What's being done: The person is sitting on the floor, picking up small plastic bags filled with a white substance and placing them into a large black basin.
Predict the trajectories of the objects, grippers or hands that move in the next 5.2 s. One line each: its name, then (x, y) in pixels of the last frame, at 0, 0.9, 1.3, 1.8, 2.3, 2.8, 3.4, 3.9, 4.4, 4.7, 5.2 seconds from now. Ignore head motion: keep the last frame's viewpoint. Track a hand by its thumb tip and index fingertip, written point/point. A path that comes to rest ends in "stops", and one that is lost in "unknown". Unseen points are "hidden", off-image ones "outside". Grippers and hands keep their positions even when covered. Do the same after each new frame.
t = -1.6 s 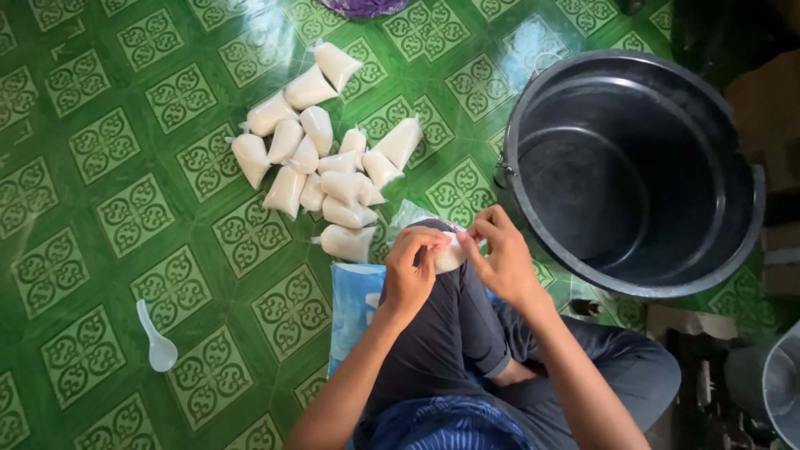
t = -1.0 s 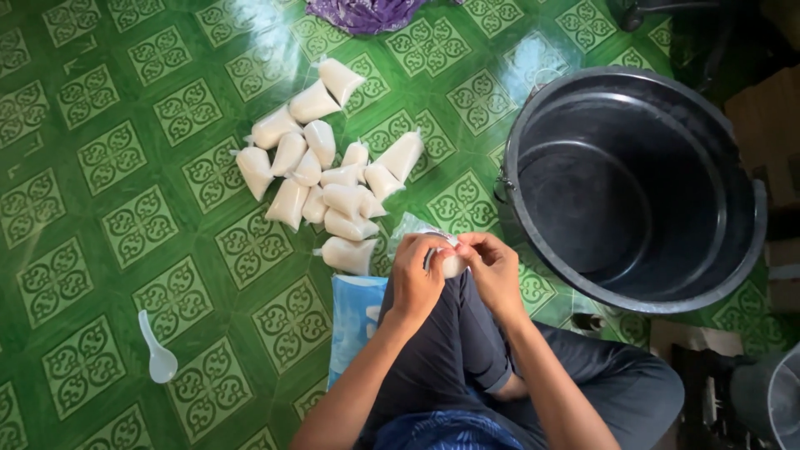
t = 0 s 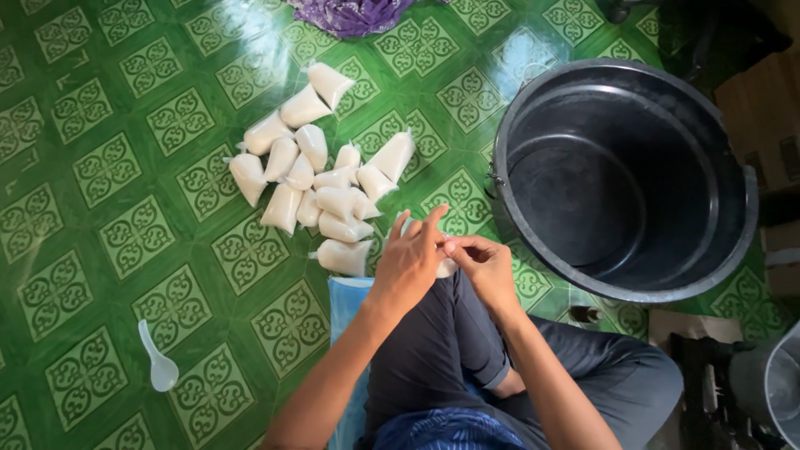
small white filled bag: (446, 264) (433, 262) (436, 264) (437, 263) (441, 259) (441, 262) (464, 286) (603, 233) (545, 252) (530, 253) (507, 256)
left hand: (452, 244)/(444, 204) (440, 252)/(413, 204) (445, 257)/(436, 219) (447, 246)/(436, 249) (445, 234)/(437, 236) (452, 243)/(440, 241) (489, 291)/(467, 250) (466, 253)/(447, 221) (438, 261)/(426, 229) (436, 256)/(430, 229) (436, 245)/(430, 225)
right hand: (440, 246)/(443, 243) (450, 259)/(452, 257) (451, 263)/(458, 262) (450, 256)/(453, 259) (445, 263)/(450, 265) (446, 266)/(452, 266) (500, 289)/(464, 272) (618, 244)/(612, 225) (547, 257)/(567, 239) (537, 235)/(548, 228) (502, 268)/(512, 250)

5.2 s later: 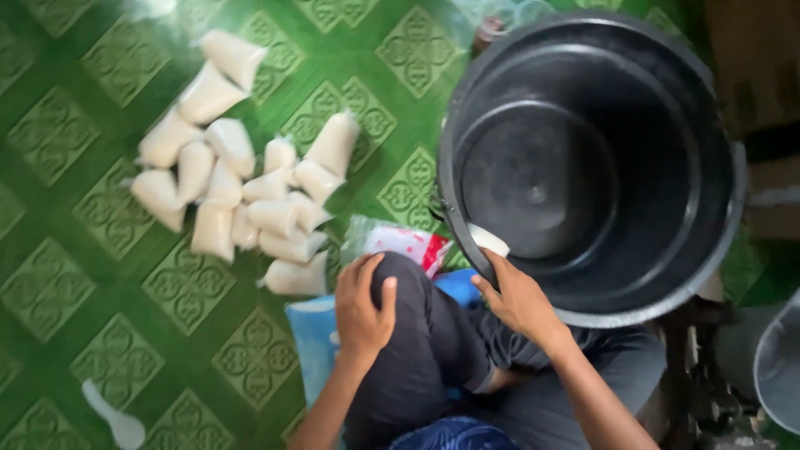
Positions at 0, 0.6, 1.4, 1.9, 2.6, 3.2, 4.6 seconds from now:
large black basin: (590, 167) (561, 190) (579, 193) (564, 185) stops
small white filled bag: (272, 215) (272, 215) (321, 230) (531, 254) (478, 228) (486, 237) (486, 237)
small white filled bag: (309, 211) (309, 211) (309, 211) (309, 211) (309, 211) (309, 211) (494, 315)
left hand: (394, 280)/(384, 254) (318, 253)/(286, 237) (340, 243)/(312, 212) (527, 291)/(556, 233) (394, 260)/(375, 240) (341, 227)/(312, 215) (519, 364)/(476, 282)
right hand: (473, 279)/(482, 250) (461, 302)/(480, 270) (471, 305)/(486, 272) (553, 270)/(525, 241) (487, 253)/(490, 229) (513, 303)/(515, 292) (556, 324)/(502, 290)

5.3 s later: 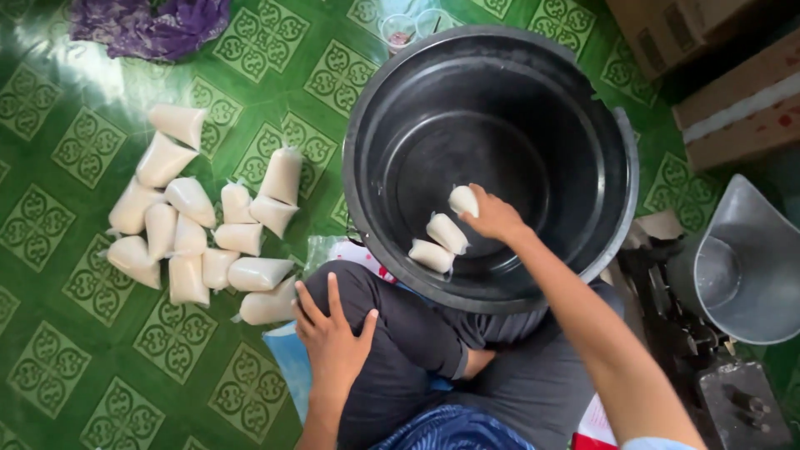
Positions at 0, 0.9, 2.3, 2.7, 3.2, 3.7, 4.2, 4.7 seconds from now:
small white filled bag: (464, 201) (450, 221) stops
small white filled bag: (272, 214) (272, 214) (424, 306) (478, 211) (471, 204) (473, 213) stops
long white filled bag: (281, 176) (281, 176) (281, 176) (281, 176) (281, 176) (281, 176) (288, 196) (301, 227)
left hand: (374, 315)/(329, 277) (290, 236)/(262, 221) (439, 358)/(400, 292) (351, 315)/(305, 280) (321, 314)/(300, 280) (289, 216)/(257, 201) (305, 207)/(283, 212) (296, 265)/(295, 237)
right hand: (465, 216)/(475, 185) (444, 301)/(446, 286) (462, 287)/(428, 278) (475, 226)/(491, 198) (464, 230)/(479, 198) (451, 313)/(454, 299) (459, 304)/(466, 301) (427, 284)/(418, 254)

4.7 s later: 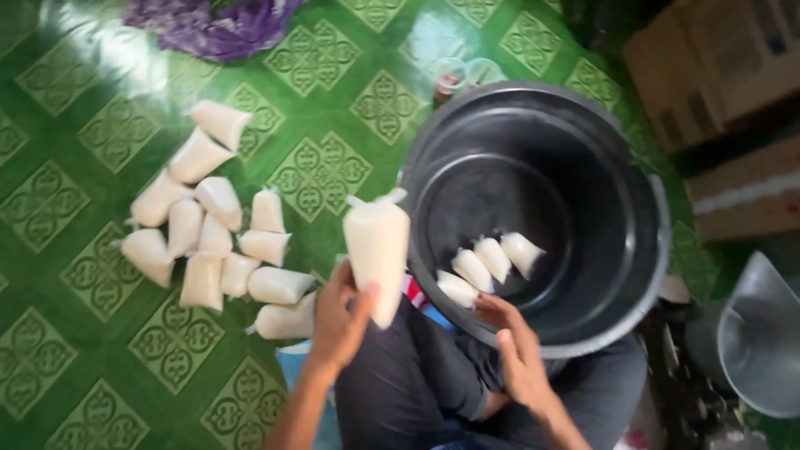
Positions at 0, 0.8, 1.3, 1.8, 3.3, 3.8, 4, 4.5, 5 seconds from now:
long white filled bag: (378, 256) (539, 222) (497, 226) (506, 220) stops
small white filled bag: (279, 285) (279, 285) (279, 285) (271, 299) (554, 319) (497, 232) (491, 242) (498, 250) (503, 248)
small white filled bag: (284, 320) (284, 320) (284, 320) (284, 320) (284, 320) (292, 319) (292, 318) (305, 299) (505, 288)
left hand: (373, 294)/(370, 265) (386, 358)/(354, 308) (386, 358)/(338, 314) (286, 315)/(247, 305) (320, 281)/(305, 246) (288, 345)/(285, 299) (289, 339)/(284, 303) (330, 314)/(289, 282) (476, 347)/(450, 276)
right hand: (499, 330)/(485, 297) (522, 229)/(534, 222) (502, 245)/(511, 213) (528, 289)/(532, 268) (571, 291)/(528, 274) (484, 255)/(503, 214) (483, 261)/(499, 222) (494, 281)/(495, 256) (476, 308)/(484, 267)

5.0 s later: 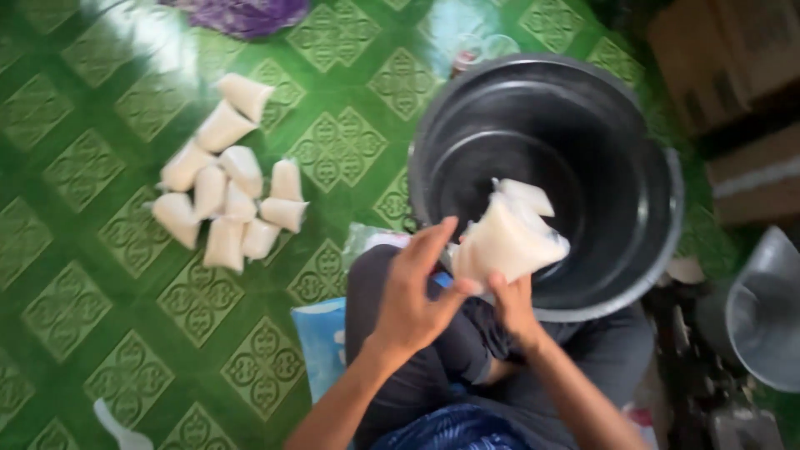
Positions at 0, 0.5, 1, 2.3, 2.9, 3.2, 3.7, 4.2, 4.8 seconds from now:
small white filled bag: (510, 244) (485, 226) (472, 237) (434, 217) stops
small white filled bag: (225, 243) (225, 243) (225, 243) (257, 281) (265, 275) (364, 275) (491, 247) (477, 213) (470, 221)
small white filled bag: (259, 239) (259, 239) (259, 239) (278, 282) (274, 268) stops
left hand: (479, 288)/(456, 225) (384, 329)/(346, 288) (315, 286)/(298, 279) (283, 278)/(242, 259) (278, 276)/(249, 269) (372, 294)/(352, 259) (421, 303)/(406, 264) (375, 278)/(344, 246) (374, 279)/(345, 246)
right hand: (481, 272)/(492, 235) (477, 246)/(503, 228) (486, 262)/(499, 230) (539, 286)/(544, 274) (501, 273)/(504, 251) (417, 321)/(418, 260) (497, 259)/(500, 233) (467, 224)/(493, 207) (474, 241)/(491, 229)

